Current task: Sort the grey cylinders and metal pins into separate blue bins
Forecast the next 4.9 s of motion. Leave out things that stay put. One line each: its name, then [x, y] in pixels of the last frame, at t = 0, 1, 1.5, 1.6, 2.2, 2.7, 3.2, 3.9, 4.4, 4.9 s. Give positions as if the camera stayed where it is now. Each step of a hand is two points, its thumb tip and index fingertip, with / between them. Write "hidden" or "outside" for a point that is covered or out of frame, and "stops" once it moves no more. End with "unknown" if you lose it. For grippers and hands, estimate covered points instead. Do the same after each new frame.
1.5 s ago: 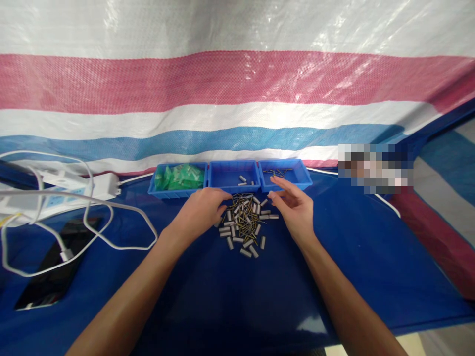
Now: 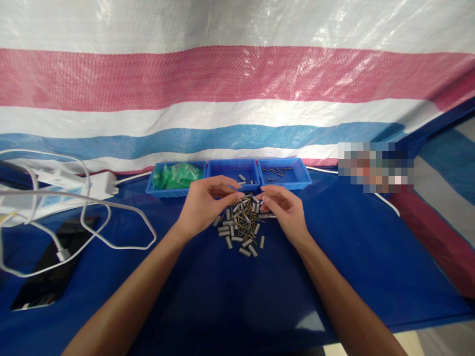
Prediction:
left hand: [246, 195]/[240, 190] [249, 198]/[241, 193] [252, 202]/[249, 202] [251, 202]/[249, 202] [226, 206]/[234, 207] [223, 205]/[228, 207] [235, 201]/[242, 201] [243, 198]/[247, 196] [247, 202]/[244, 195] [251, 203]/[245, 196]
right hand: [263, 197]/[262, 191] [257, 206]/[256, 196] [256, 207]/[256, 204] [256, 206]/[257, 203] [277, 187]/[278, 182] [273, 190]/[271, 188] [269, 191]/[268, 189] [261, 199]/[261, 194] [259, 203]/[258, 198] [256, 206]/[256, 202]

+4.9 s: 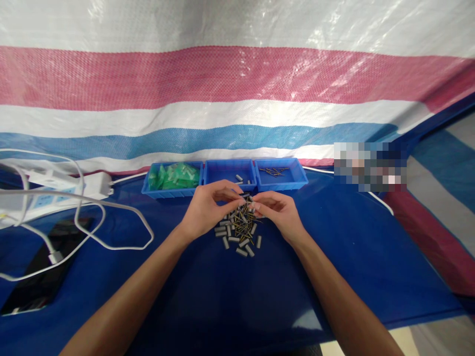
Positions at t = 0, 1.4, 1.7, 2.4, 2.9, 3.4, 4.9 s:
metal pin: hidden hidden [238, 194] [249, 195] [248, 198] [255, 197] hidden
left hand: [247, 203]/[241, 196] [228, 202]/[234, 202] [233, 196]/[238, 195] [243, 200]/[241, 195] [243, 201]/[241, 199] [237, 202]/[239, 199] [239, 201]/[244, 200]
right hand: [252, 206]/[253, 202] [268, 191]/[268, 186] [267, 191]/[267, 187] [257, 202]/[255, 193] [253, 204]/[252, 199] [257, 198]/[258, 196] [263, 194]/[262, 191]

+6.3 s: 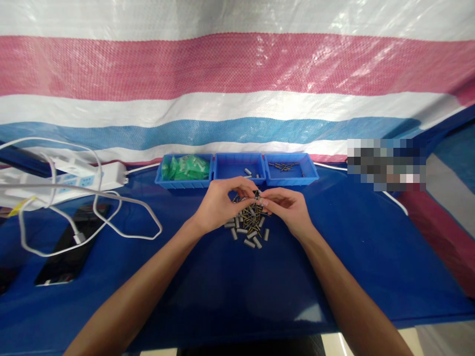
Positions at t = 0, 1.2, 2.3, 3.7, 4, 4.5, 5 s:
metal pin: hidden [245, 190] [255, 185] hidden hidden hidden hidden
left hand: [256, 201]/[256, 197] [236, 198]/[246, 193] [251, 186]/[254, 184] [238, 200]/[255, 193] [234, 199]/[249, 196] [233, 196]/[242, 197] [239, 193]/[243, 195]
right hand: [261, 202]/[260, 197] [276, 186]/[275, 182] [270, 192]/[268, 187] [279, 183]/[281, 176] [278, 184]/[278, 180] [276, 185]/[275, 181] [275, 186]/[273, 182]

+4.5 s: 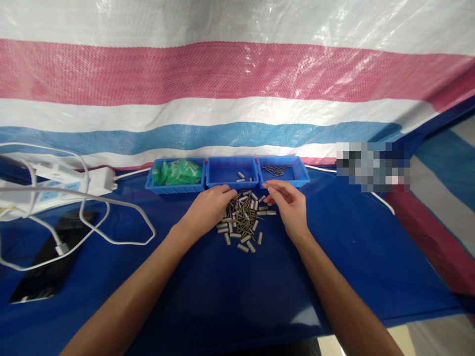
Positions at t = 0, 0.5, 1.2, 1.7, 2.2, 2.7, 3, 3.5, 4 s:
metal pin: hidden [235, 195] [250, 198] [268, 194] hidden hidden hidden hidden hidden
left hand: [226, 200]/[235, 201] [232, 196]/[236, 199] [246, 202]/[246, 201] [225, 202]/[229, 201] [224, 200]/[231, 197] [242, 201]/[248, 191] [244, 195]/[248, 188] [248, 199]/[249, 189] [239, 190]/[242, 187]
right hand: [268, 188]/[267, 185] [268, 189]/[266, 186] [257, 200]/[255, 196] [273, 188]/[271, 187] [281, 185]/[277, 185] [263, 195]/[259, 192] [263, 196]/[259, 192] [256, 204]/[254, 197] [273, 189]/[276, 178]

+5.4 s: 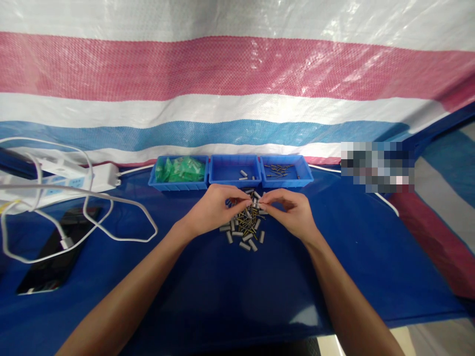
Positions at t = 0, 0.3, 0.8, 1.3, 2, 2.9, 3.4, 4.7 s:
metal pin: [255, 202] [254, 202] [253, 197] [273, 180] hidden hidden hidden hidden
left hand: [251, 203]/[253, 206] [252, 203]/[252, 207] [248, 198]/[249, 198] [247, 199]/[252, 189] [231, 200]/[241, 198] [250, 199]/[251, 195] [252, 194]/[253, 192] unknown
right hand: [261, 206]/[263, 205] [260, 205]/[262, 200] [258, 206]/[259, 196] [276, 186]/[280, 181] [280, 184]/[280, 179] [266, 194]/[264, 187] [263, 202]/[261, 191] [279, 185]/[283, 174]

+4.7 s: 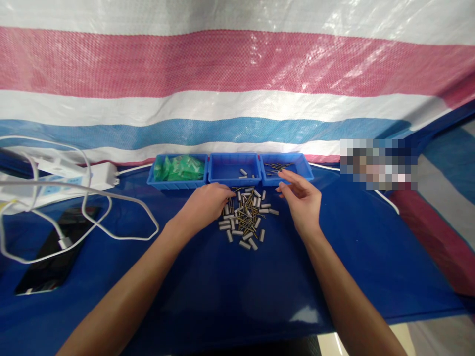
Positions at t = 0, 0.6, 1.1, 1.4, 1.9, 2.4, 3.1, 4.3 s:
metal pin: hidden [237, 192] [251, 189] [253, 193] [252, 193] [253, 194] hidden hidden
right hand: [279, 183]/[283, 172] [275, 185]/[274, 180] [266, 193]/[265, 185] [258, 204]/[256, 191] [259, 203]/[259, 192] [260, 201]/[260, 194] [277, 185]/[279, 175] [273, 188]/[274, 180]

